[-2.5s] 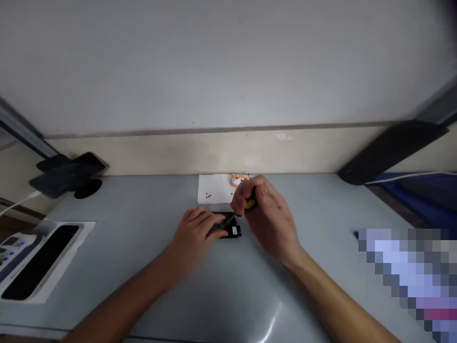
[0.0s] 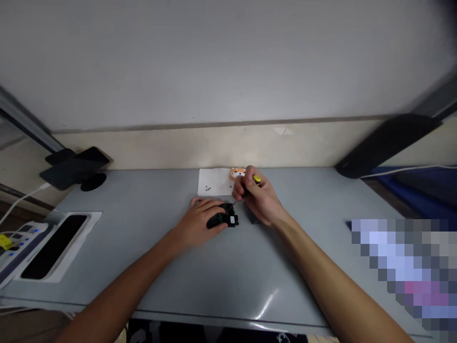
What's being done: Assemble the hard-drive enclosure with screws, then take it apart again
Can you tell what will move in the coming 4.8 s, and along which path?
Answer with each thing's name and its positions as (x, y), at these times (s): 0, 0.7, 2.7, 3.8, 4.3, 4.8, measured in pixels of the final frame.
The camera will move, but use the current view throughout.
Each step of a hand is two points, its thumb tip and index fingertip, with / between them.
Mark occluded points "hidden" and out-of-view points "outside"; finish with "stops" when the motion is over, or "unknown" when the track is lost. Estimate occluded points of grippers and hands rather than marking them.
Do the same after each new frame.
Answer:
right hand: (245, 175)/(249, 187) (252, 170)/(248, 187) (250, 169)/(237, 179) (246, 178)/(235, 190) (246, 182)/(247, 195) (243, 179)/(243, 189)

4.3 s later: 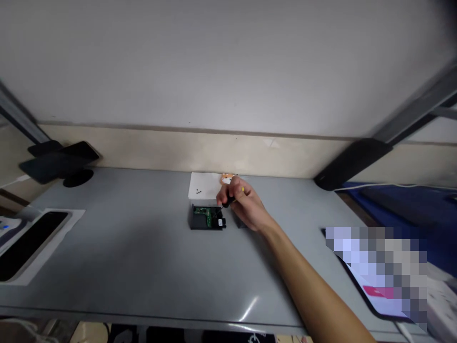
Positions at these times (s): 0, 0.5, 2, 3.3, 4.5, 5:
black and yellow screwdriver: (231, 199) (228, 197) (230, 189) (232, 190) (230, 191) (239, 182)
right hand: (235, 186)/(235, 198) (232, 182)/(231, 192) (233, 178)/(228, 183) (241, 173)/(232, 183) (234, 176)/(229, 180) (249, 170)/(245, 173)

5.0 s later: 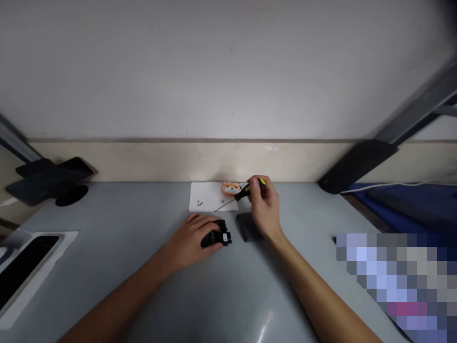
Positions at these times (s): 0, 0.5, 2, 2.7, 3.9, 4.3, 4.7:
black and yellow screwdriver: (243, 193) (242, 191) (231, 197) (226, 202) (223, 204) (225, 203) (228, 202)
small black screw: (223, 201) (219, 202) (199, 215) (201, 216) hidden hidden hidden
left hand: (220, 244)/(222, 233) (199, 217)/(204, 218) (202, 215)/(201, 218) (202, 216)/(205, 216) (199, 214)/(200, 224) (199, 218)/(201, 222) (201, 218)/(203, 223)
right hand: (253, 180)/(249, 184) (247, 183)/(246, 183) (243, 184)/(237, 189) (234, 192)/(232, 192) (228, 195)/(226, 195) (231, 193)/(229, 194) (236, 191)/(233, 192)

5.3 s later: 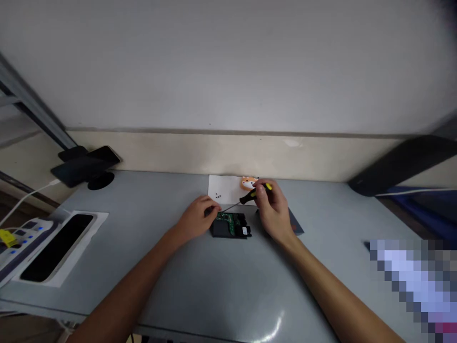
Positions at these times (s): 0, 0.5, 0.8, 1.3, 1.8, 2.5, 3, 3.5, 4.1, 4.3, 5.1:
black and yellow screwdriver: (248, 197) (247, 198) (246, 200) (239, 197) (227, 191) (230, 191) (231, 195) (230, 193) (239, 194) stops
right hand: (258, 187)/(254, 188) (255, 189)/(251, 188) (252, 190)/(249, 189) (241, 187)/(239, 189) (225, 177)/(225, 181) (228, 180)/(225, 181) (233, 187)/(229, 192) (236, 178)/(223, 183) (253, 174)/(237, 177) (242, 179)/(238, 186) (249, 177)/(235, 184)

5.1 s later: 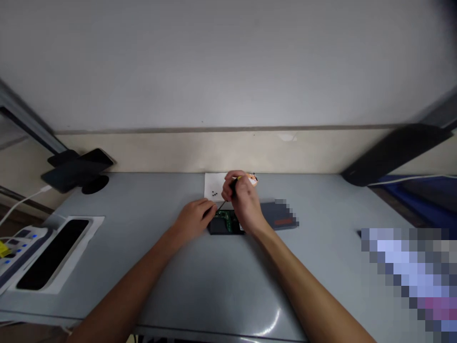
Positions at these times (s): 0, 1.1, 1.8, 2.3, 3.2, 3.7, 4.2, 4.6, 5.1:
right hand: (242, 174)/(230, 181) (236, 179)/(223, 191) (231, 182)/(233, 191) (233, 182)/(226, 193) (252, 169)/(235, 181) (240, 176)/(240, 182) (239, 175)/(241, 188) (232, 181)/(229, 189) (245, 173)/(229, 182)

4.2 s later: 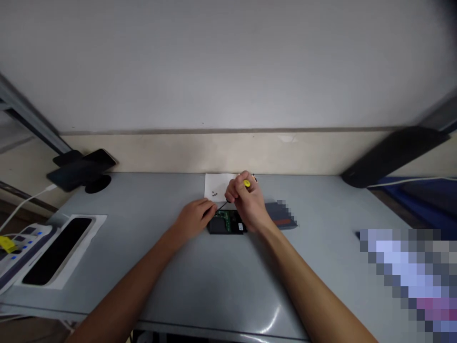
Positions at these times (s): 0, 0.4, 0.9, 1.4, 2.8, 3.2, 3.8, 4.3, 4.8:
black and yellow screwdriver: (234, 195) (229, 195) (234, 192) (235, 194) (266, 179) (285, 213) (272, 220) (264, 224) (244, 222)
enclosure base with green circuit board: (226, 222) (226, 221) (227, 223) (227, 222) (226, 222) (226, 222) (235, 227) (233, 224) (234, 231)
dark gray enclosure cover: (280, 215) (280, 215) (280, 215) (280, 215) (280, 215) (272, 221) (262, 224) (256, 227) (235, 222)
left hand: (216, 207)/(215, 215) (217, 208)/(215, 215) (216, 208)/(216, 214) (217, 208)/(216, 215) (217, 210)/(218, 215) (217, 240)/(226, 213) (223, 240)/(229, 211) (227, 237)/(230, 208) (228, 244)/(230, 203)
right hand: (238, 176)/(240, 188) (231, 181)/(228, 189) (244, 173)/(228, 182) (237, 177)/(237, 186) (267, 167)/(266, 167) (277, 225)/(268, 206) unknown

